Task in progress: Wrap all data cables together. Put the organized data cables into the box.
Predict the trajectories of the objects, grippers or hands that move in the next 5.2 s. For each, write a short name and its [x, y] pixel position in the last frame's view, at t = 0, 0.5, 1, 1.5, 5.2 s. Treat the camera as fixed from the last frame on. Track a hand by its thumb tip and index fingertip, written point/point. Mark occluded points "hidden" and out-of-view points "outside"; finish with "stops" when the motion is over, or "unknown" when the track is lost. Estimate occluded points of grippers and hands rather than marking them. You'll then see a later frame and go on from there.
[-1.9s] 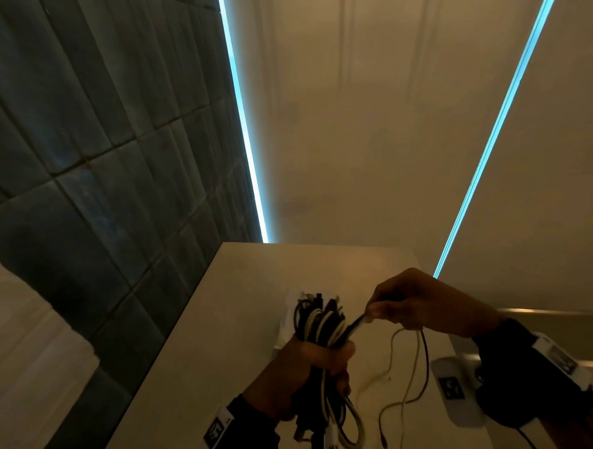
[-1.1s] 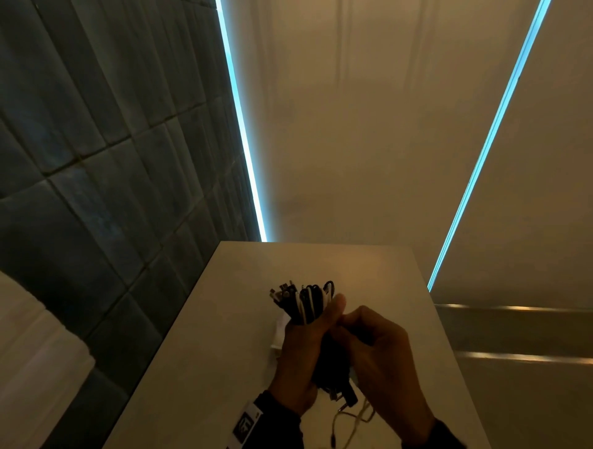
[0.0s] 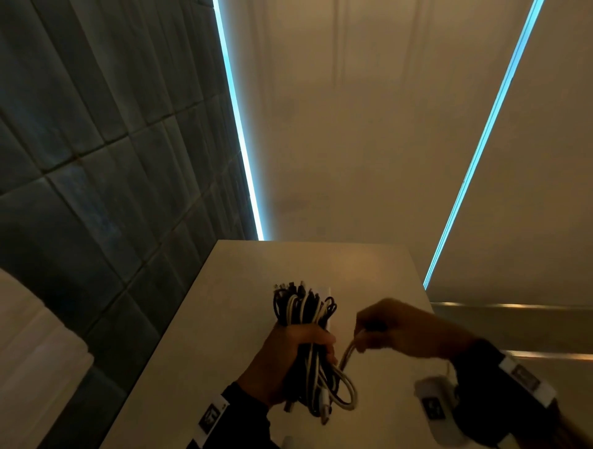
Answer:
bundle of black and white data cables: [309, 350] [316, 355] [293, 340] [307, 337] [246, 386]
left hand: [336, 342]/[332, 345] [345, 345]/[344, 355] [320, 318]/[310, 330] [327, 309]/[335, 310] [256, 414]/[249, 390]
right hand: [351, 343]/[360, 352] [340, 304]/[345, 302] [374, 286]/[368, 305] [318, 332]/[316, 342] [291, 405]/[290, 410]

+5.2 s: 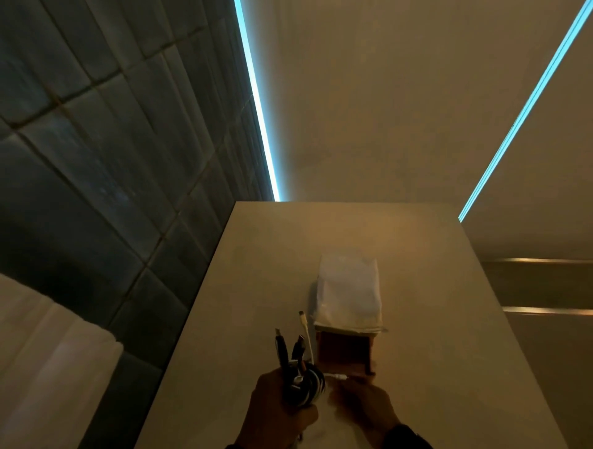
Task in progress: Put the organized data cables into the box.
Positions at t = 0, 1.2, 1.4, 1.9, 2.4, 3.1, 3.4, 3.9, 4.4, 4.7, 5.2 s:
bundle of black and white data cables: [301, 381] [347, 416] [351, 392] [344, 364] [338, 358] [345, 362] stops
left hand: [315, 412]/[307, 388] [346, 398]/[352, 379] [334, 384]/[330, 320] [324, 367]/[321, 361] [321, 375]/[324, 352] [326, 366]/[325, 371] [328, 380]/[326, 379] [340, 374]/[331, 371] [329, 374]/[327, 348] [335, 372]/[329, 331] [331, 373]/[326, 354]
right hand: [340, 386]/[338, 390] [327, 423]/[318, 405] [333, 404]/[321, 387] [334, 365]/[330, 369] [326, 351]/[345, 347] [361, 381]/[370, 379] [361, 378]/[368, 377] [350, 384]/[360, 380] [356, 341]/[372, 363] [353, 338]/[355, 346] [367, 347]/[366, 356]

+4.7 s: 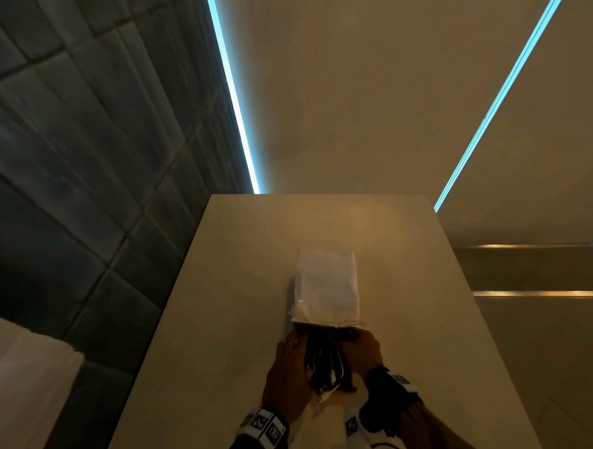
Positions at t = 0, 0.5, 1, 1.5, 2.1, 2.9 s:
bundle of black and white data cables: [326, 361] [324, 358] [324, 355] [324, 355] [324, 354] [324, 338]
small brown wooden box drawer: [327, 362] [327, 362] [327, 362] [327, 362] [325, 361] [324, 346]
left hand: [313, 369]/[308, 327] [310, 368]/[305, 349] [328, 398]/[314, 383] [322, 377]/[310, 383] [320, 380]/[300, 372] [315, 350]/[299, 341]
right hand: [332, 333]/[334, 340] [346, 340]/[344, 350] [338, 378]/[355, 371] [325, 397]/[346, 383] [339, 359]/[346, 383] [352, 337]/[352, 346]

